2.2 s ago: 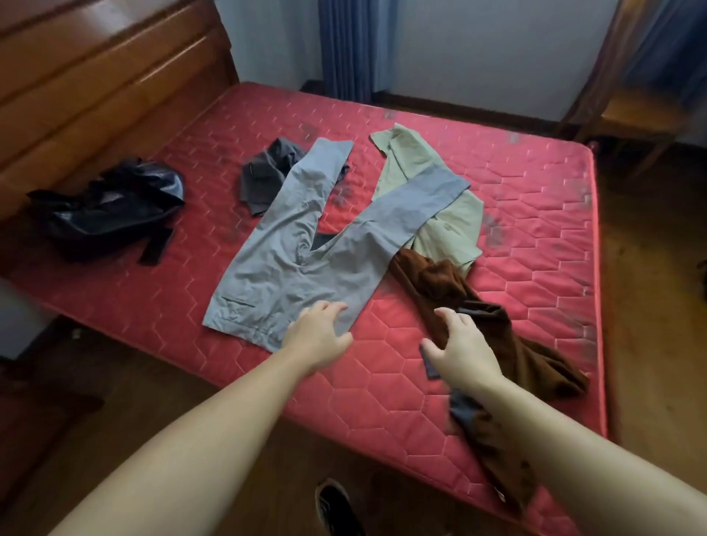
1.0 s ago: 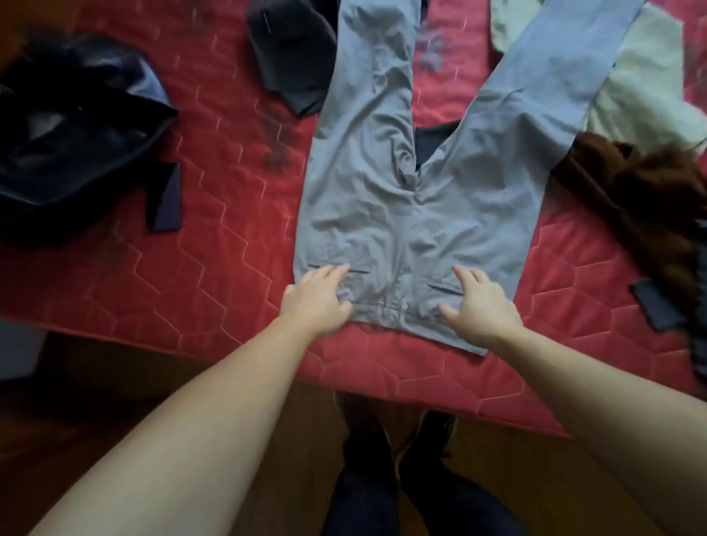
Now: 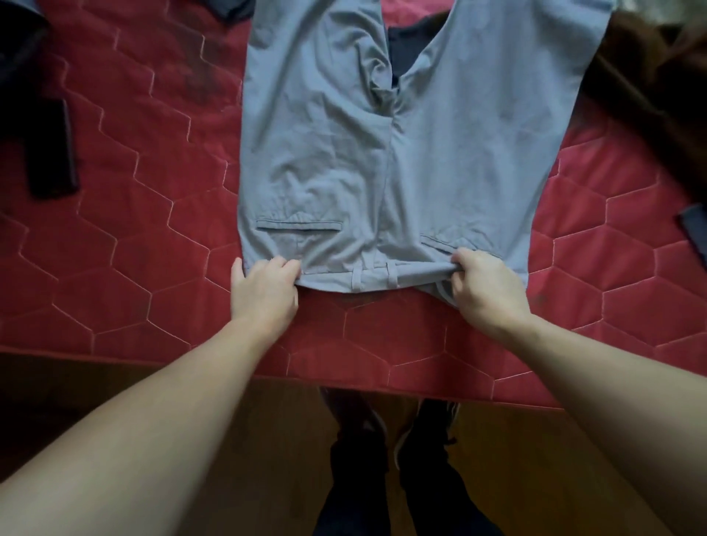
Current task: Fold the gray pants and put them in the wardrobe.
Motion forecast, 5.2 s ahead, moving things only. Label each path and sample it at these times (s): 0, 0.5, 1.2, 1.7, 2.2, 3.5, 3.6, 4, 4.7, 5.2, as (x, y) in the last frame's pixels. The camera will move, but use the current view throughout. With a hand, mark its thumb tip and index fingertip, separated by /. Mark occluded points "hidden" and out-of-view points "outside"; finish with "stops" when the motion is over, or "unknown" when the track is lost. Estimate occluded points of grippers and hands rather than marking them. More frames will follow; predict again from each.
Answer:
light gray pants: (392, 122) (410, 125) (433, 176) (411, 163) (369, 112) (364, 33) outside outside hidden hidden
left hand: (285, 284)/(294, 277) (270, 299)/(288, 285) (289, 363)/(302, 350) (283, 313)/(301, 293) (272, 312)/(254, 293) (308, 183)/(324, 166) outside unknown
right hand: (459, 268)/(454, 267) (536, 320)/(527, 308) (587, 402)/(573, 382) (446, 267)/(426, 235) (309, 319)/(293, 326) (392, 301)/(416, 233) (500, 232)/(481, 201) unknown

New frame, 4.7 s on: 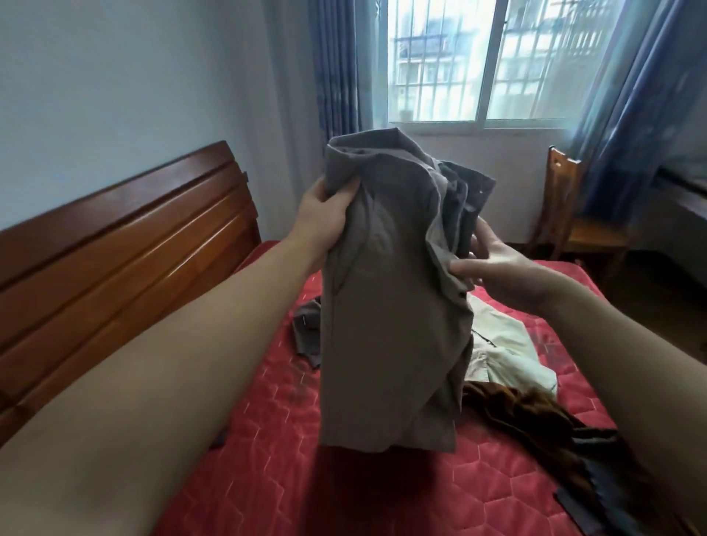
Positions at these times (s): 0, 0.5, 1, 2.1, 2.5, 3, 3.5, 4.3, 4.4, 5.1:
light gray pants: (392, 304) (373, 312) (417, 251) (383, 346) (389, 345) (409, 324) (409, 313) (394, 320) (393, 321) (398, 285)
left hand: (358, 176)/(358, 174) (337, 189)/(341, 191) (364, 191)/(358, 179) (335, 268)/(363, 296) (370, 303)/(369, 304) (373, 306)/(378, 267) (387, 272)/(380, 254) (356, 298)/(360, 280) (353, 295)/(361, 283) (354, 250)/(365, 248)
right hand: (446, 277)/(441, 216) (419, 256)/(414, 256) (466, 122)/(460, 141) (425, 250)/(406, 275) (424, 297)/(435, 292) (446, 288)/(430, 261) (454, 269)/(452, 256) (424, 287)/(417, 272) (430, 294)/(420, 282) (439, 246)/(426, 241)

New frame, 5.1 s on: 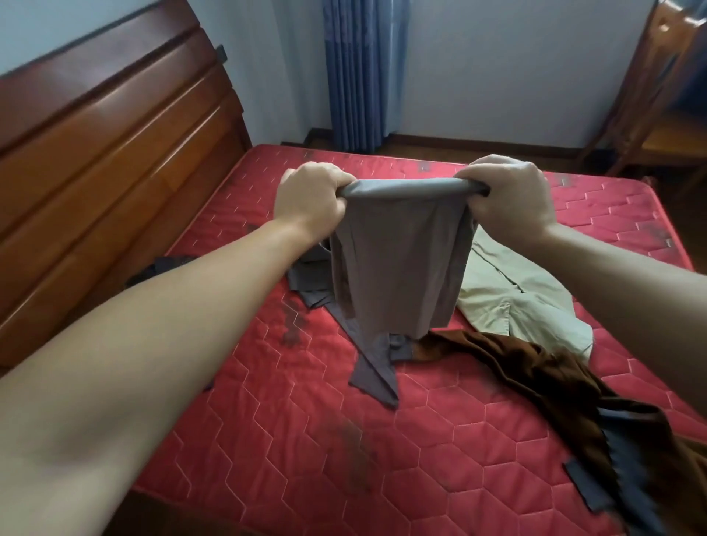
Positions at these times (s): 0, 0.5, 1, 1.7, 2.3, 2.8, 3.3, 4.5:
light gray pants: (403, 254) (404, 429) (403, 435) (399, 417) (398, 416) (398, 411) (321, 367) hidden
left hand: (335, 195)/(354, 190) (361, 468)/(373, 465) (365, 445)/(362, 437) (392, 407)/(391, 383) (388, 420)/(379, 393) (360, 430)/(344, 413) (291, 383)/(323, 384) unknown
right hand: (479, 192)/(457, 179) (462, 504)/(454, 499) (443, 458)/(441, 450) (411, 395)/(419, 372) (394, 447)/(400, 415) (410, 451)/(397, 442) (331, 374)/(325, 371) unknown

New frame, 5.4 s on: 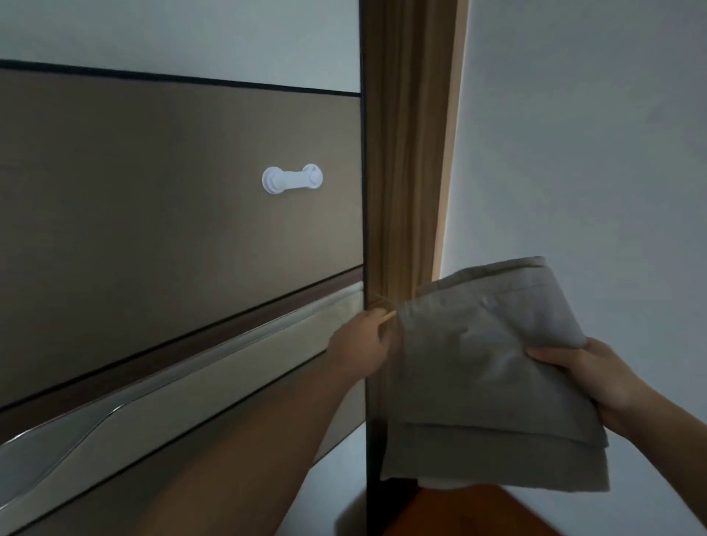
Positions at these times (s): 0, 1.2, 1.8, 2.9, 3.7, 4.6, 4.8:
light gray pants: (492, 376) (453, 333) (408, 356) (279, 377) (179, 294) (225, 320) (220, 314)
sliding wardrobe door: (193, 287) (221, 285) (63, 348) outside outside hidden hidden
left hand: (390, 322)/(387, 316) (351, 325)/(353, 303) (255, 368)/(257, 348) (76, 462)/(73, 432) (145, 311)/(173, 322) (235, 329)/(230, 323) (228, 326)/(221, 317)
right hand: (527, 351)/(527, 346) (462, 318)/(464, 313) (405, 327)/(414, 318) (287, 344)/(289, 327) (223, 271)/(218, 262) (234, 330)/(238, 317) (231, 323)/(230, 312)

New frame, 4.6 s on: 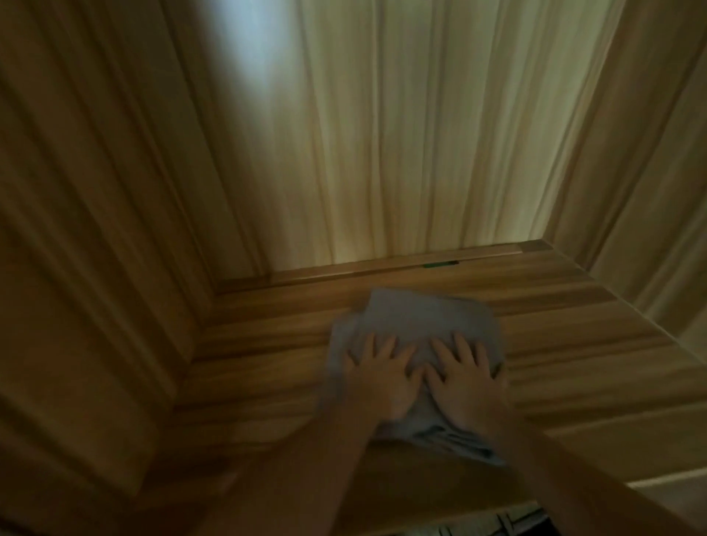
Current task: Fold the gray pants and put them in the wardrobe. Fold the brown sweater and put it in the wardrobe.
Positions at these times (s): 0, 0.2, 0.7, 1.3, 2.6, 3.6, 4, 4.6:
light gray pants: (418, 359) (410, 337) (332, 301) (299, 289) (282, 295) hidden hidden hidden
left hand: (426, 361)/(417, 337) (414, 344)/(406, 319) (331, 313)/(324, 293) (295, 300)/(287, 285) (391, 303)/(385, 305) unknown
right hand: (423, 359)/(431, 332) (419, 337)/(420, 314) (337, 305)/(335, 285) (302, 292)/(302, 277) (437, 303)/(447, 288) unknown

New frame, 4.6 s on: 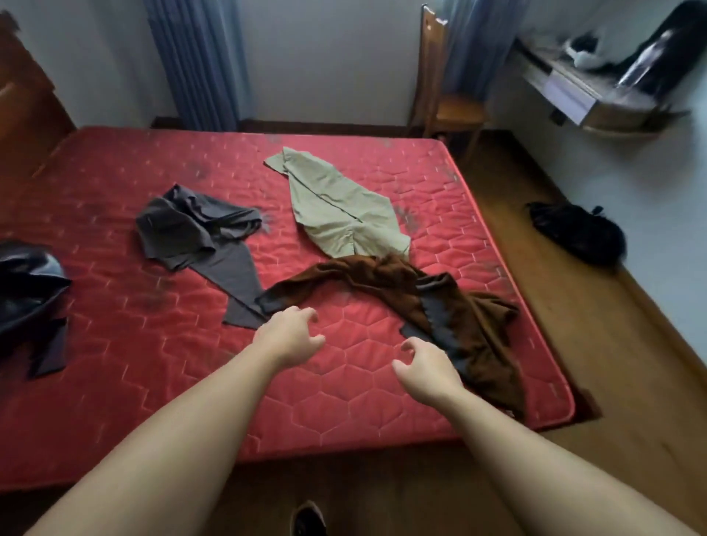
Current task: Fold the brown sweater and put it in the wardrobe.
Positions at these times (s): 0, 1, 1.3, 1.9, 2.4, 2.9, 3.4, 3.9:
brown sweater with gray trim: (425, 304) (425, 304) (425, 304) (435, 299) (434, 284) (402, 220) (353, 265) (380, 234)
left hand: (326, 336)/(319, 319) (448, 329)/(442, 321) (449, 351)/(444, 346) (443, 313)/(437, 318) (427, 264)/(426, 262) (392, 116)/(387, 114) (386, 148)/(375, 154) (386, 143)/(385, 98)
right hand: (393, 358)/(399, 346) (479, 339)/(480, 329) (467, 353)/(485, 343) (453, 310)/(453, 311) (414, 303)/(450, 292) (454, 191)/(440, 193) (374, 62)/(371, 89) (378, 68)/(380, 96)

